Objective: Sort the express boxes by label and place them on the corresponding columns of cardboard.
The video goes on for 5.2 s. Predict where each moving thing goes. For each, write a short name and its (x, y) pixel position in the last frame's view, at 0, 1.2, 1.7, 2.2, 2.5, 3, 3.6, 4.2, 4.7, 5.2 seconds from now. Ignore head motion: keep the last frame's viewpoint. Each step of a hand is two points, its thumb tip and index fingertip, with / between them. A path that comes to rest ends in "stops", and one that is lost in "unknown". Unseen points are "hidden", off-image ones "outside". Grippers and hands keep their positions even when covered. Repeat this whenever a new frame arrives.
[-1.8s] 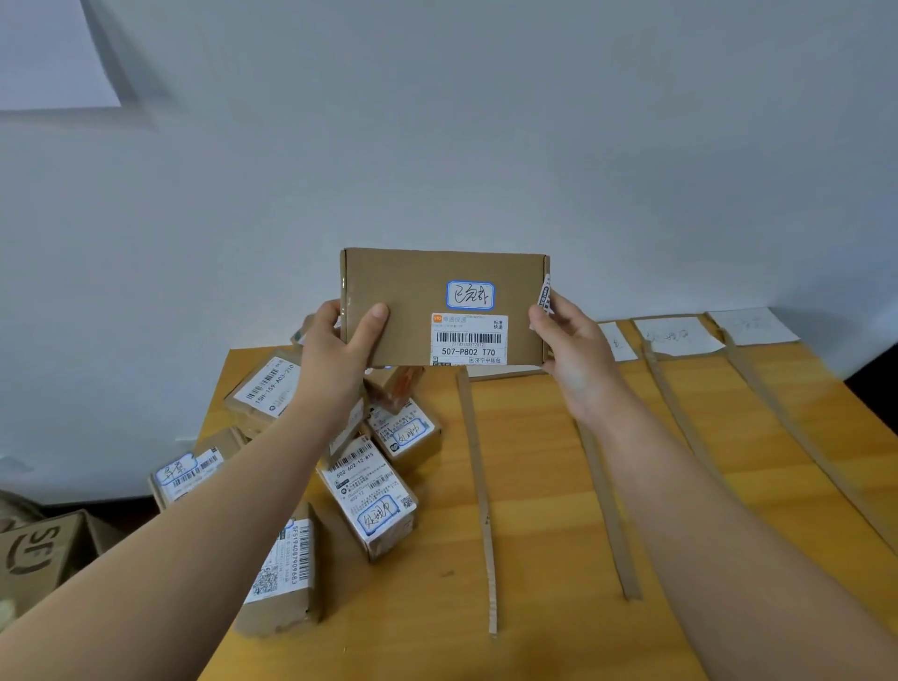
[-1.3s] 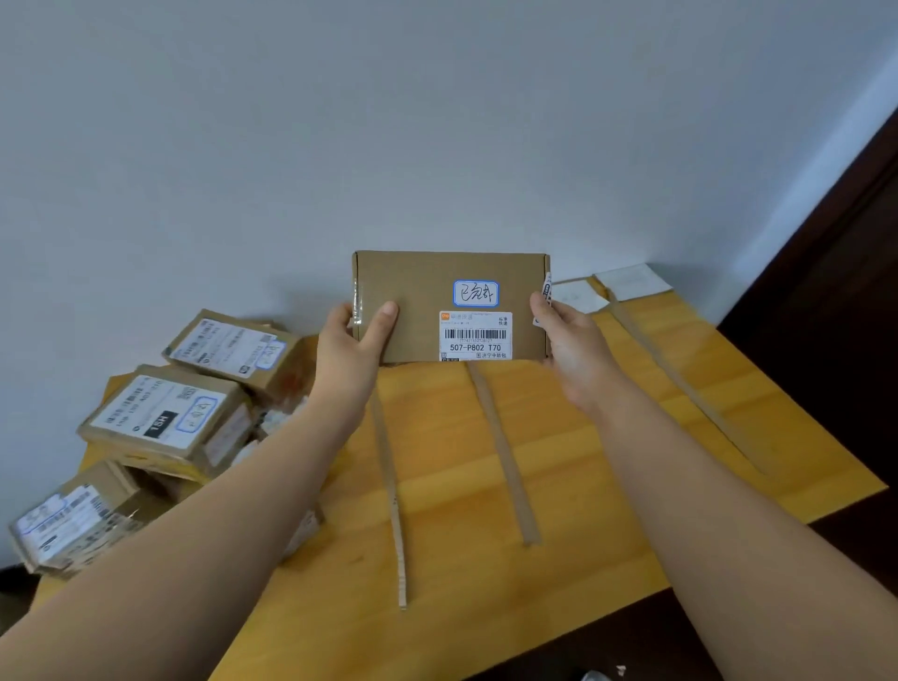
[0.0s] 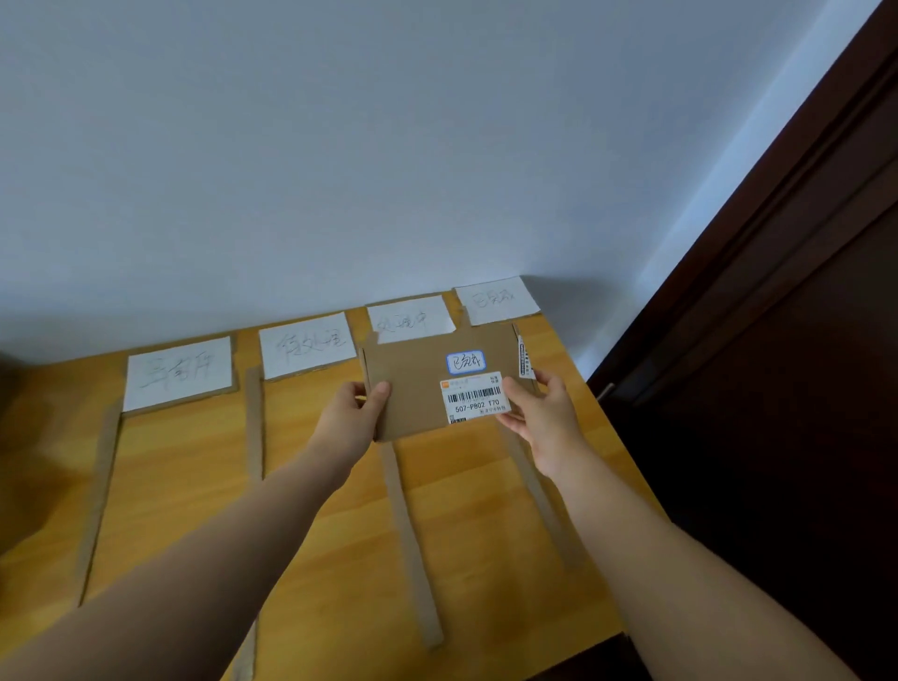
flat wide cardboard box: (449, 379) (531, 352) (527, 346) (532, 340) stops
left hand: (385, 377)/(379, 385) (504, 402)/(481, 354) (500, 390)/(479, 352) (394, 400)/(375, 364) (240, 454)/(225, 410) (43, 501)/(32, 460) outside outside outside outside
right hand: (504, 381)/(521, 372) (533, 366)/(567, 332) (528, 357)/(558, 326) (478, 369)/(477, 350) (352, 418)/(355, 399) (169, 452)/(177, 421) outside outside outside outside

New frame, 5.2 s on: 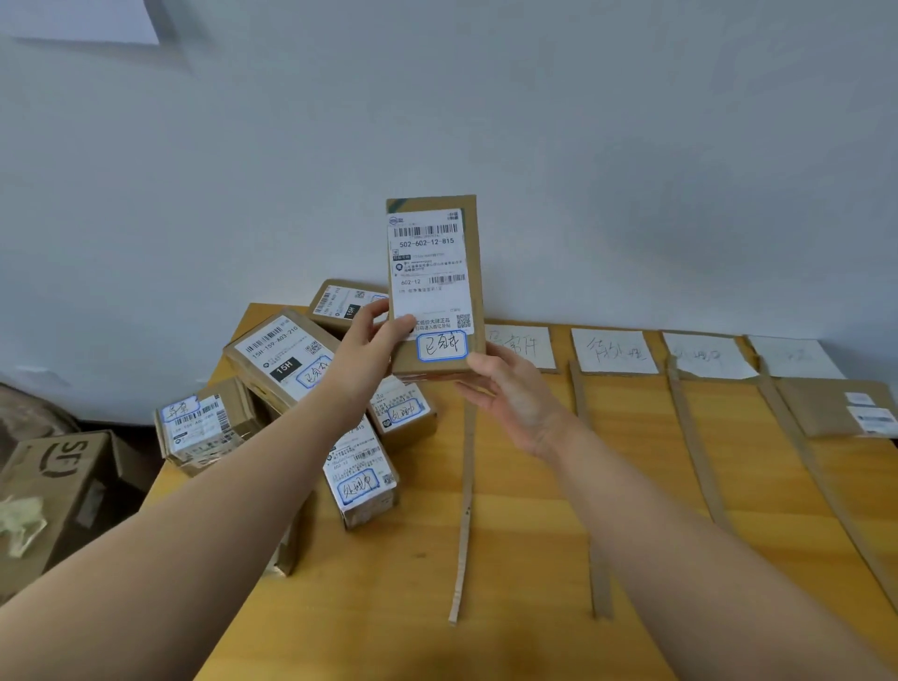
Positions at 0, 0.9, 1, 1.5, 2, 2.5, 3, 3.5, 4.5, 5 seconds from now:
long box with orange-printed tape: (435, 286) (563, 341) (573, 344) (648, 377) (790, 428) (863, 485) (861, 500) (846, 487) (883, 475) (883, 475)
left hand: (410, 317)/(401, 302) (573, 373)/(539, 357) (583, 374)/(545, 357) (660, 394)/(628, 385) (857, 452)/(807, 435) outside/(861, 463) (883, 466)/(845, 456) (870, 458)/(838, 448) (570, 431)/(553, 418) (459, 444)/(446, 435)
right hand: (462, 359)/(450, 344) (629, 404)/(604, 394) (633, 394)/(616, 386) (700, 407)/(688, 403) (886, 442)/(860, 441) outside outside outside (661, 436)/(656, 419) (562, 413)/(555, 400)

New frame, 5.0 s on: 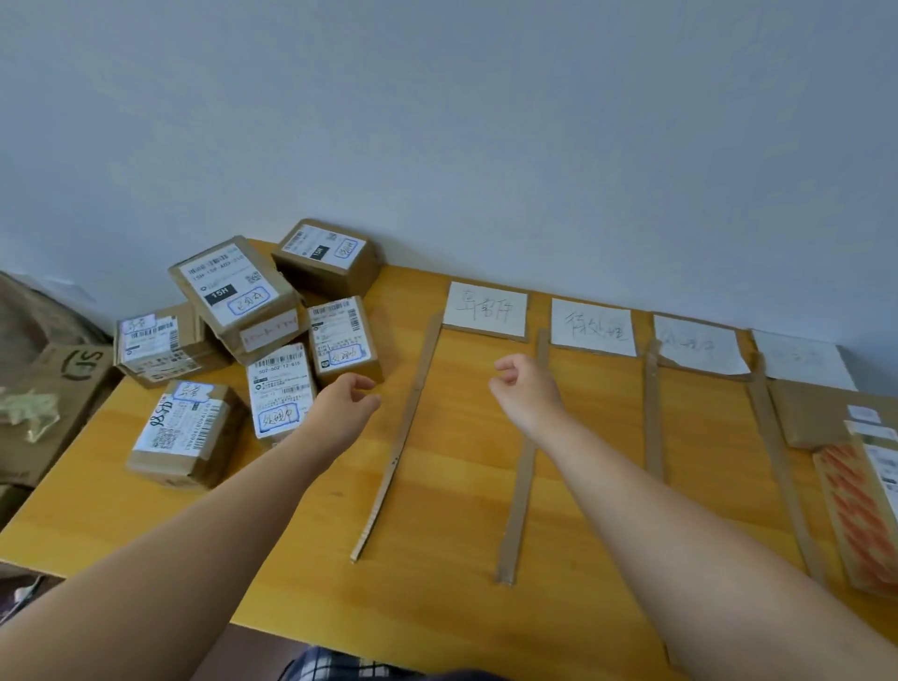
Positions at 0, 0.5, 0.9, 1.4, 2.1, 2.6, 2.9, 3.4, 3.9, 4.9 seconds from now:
small brown box with two barcodes: (342, 338) (342, 338) (356, 344) (359, 348) (372, 337) (381, 312) (381, 311) (425, 322) (589, 363) (704, 414)
left hand: (377, 391)/(372, 381) (311, 359)/(310, 338) (301, 364)/(325, 350) (298, 362)/(325, 344) (316, 337)/(326, 322) (318, 314)/(320, 308) (320, 314)/(322, 308) (374, 326)/(373, 311) (566, 386)/(554, 369) (702, 417)/(673, 410)
right hand: (494, 376)/(494, 363) (359, 350)/(383, 342) (352, 336)/(370, 355) (350, 353)/(366, 369) (371, 349)/(402, 356) (381, 333)/(401, 334) (380, 333)/(404, 333) (429, 350)/(444, 350) (627, 403)/(631, 394) (748, 437)/(739, 441)

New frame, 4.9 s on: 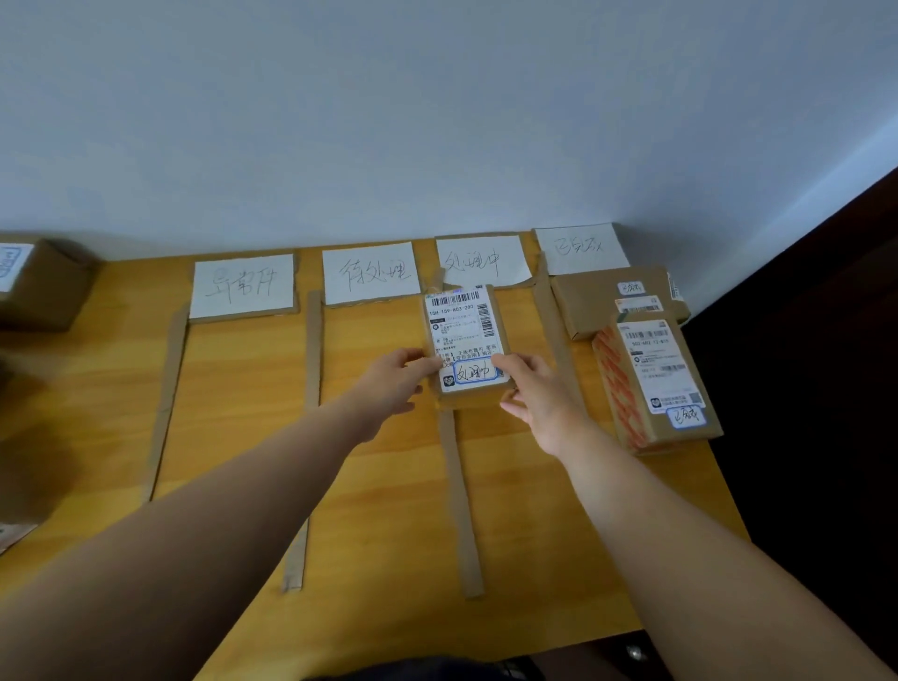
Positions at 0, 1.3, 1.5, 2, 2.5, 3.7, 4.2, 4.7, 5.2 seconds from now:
small brown box with two barcodes: (466, 343) (505, 321) stops
small box with white label covering its top: outside outside outside outside outside outside outside outside (67, 372)
left hand: (440, 356)/(428, 350) (420, 337)/(414, 333) (399, 346)/(394, 342) (131, 388)/(140, 366) outside outside outside outside outside/(3, 370)
right hand: (493, 359)/(498, 361) (536, 331)/(553, 321) (536, 328)/(558, 301) (311, 365)/(333, 322) outside/(31, 406) outside/(55, 451) outside/(23, 404) outside/(6, 388) (26, 474)/(122, 370)

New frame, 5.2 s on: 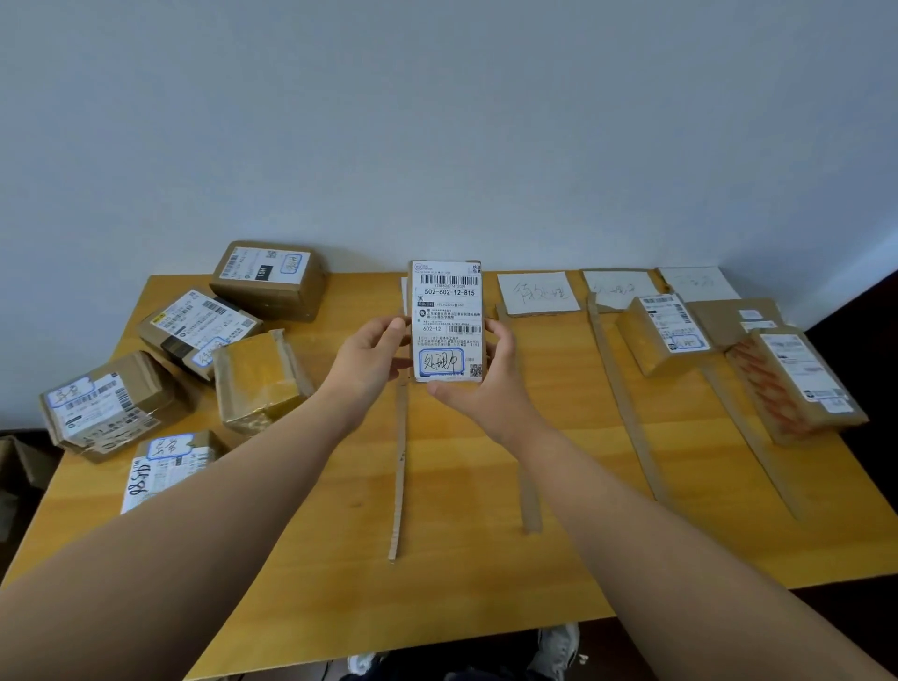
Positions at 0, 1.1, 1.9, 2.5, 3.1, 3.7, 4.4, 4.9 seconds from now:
small box with white label covering its top: (448, 322) (673, 340) (717, 408) (701, 393) stops
larger 15H box with yellow tape: (261, 379) (261, 379) (261, 379) (261, 379) (261, 379) (261, 379) (273, 399) (318, 329)
left hand: (401, 318)/(414, 316) (664, 360)/(647, 357) (655, 386)/(647, 387) (632, 370)/(608, 368) (554, 347)/(530, 337) (305, 342)/(277, 321) (311, 375)/(244, 326) (301, 310)/(259, 279)
right hand: (432, 387)/(482, 323) (687, 377)/(695, 328) (725, 445)/(754, 416) (703, 420)/(745, 390) (663, 358)/(663, 326) (409, 349)/(409, 316) (375, 381)/(377, 353) (387, 340)/(396, 321)

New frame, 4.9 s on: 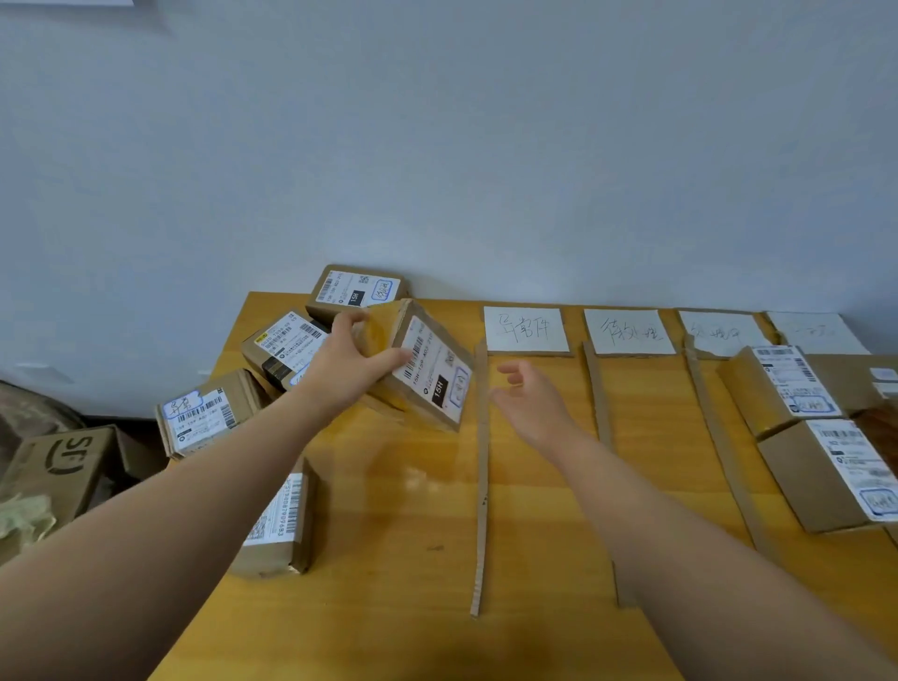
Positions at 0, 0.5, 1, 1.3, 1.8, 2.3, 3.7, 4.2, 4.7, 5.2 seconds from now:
larger 15H box with yellow tape: (414, 362) (453, 304) (490, 185) (479, 172) (535, 199) (781, 339) outside outside outside outside
left hand: (412, 350)/(369, 313) (414, 246)/(435, 219) (469, 194)/(431, 156) (454, 180)/(418, 149) (518, 210)/(475, 166) (787, 353)/(705, 304) outside outside outside outside
right hand: (490, 384)/(497, 362) (494, 307)/(487, 281) (532, 215)/(535, 192) (519, 207)/(529, 182) (572, 238)/(570, 222) (859, 378)/(814, 353) outside outside outside outside

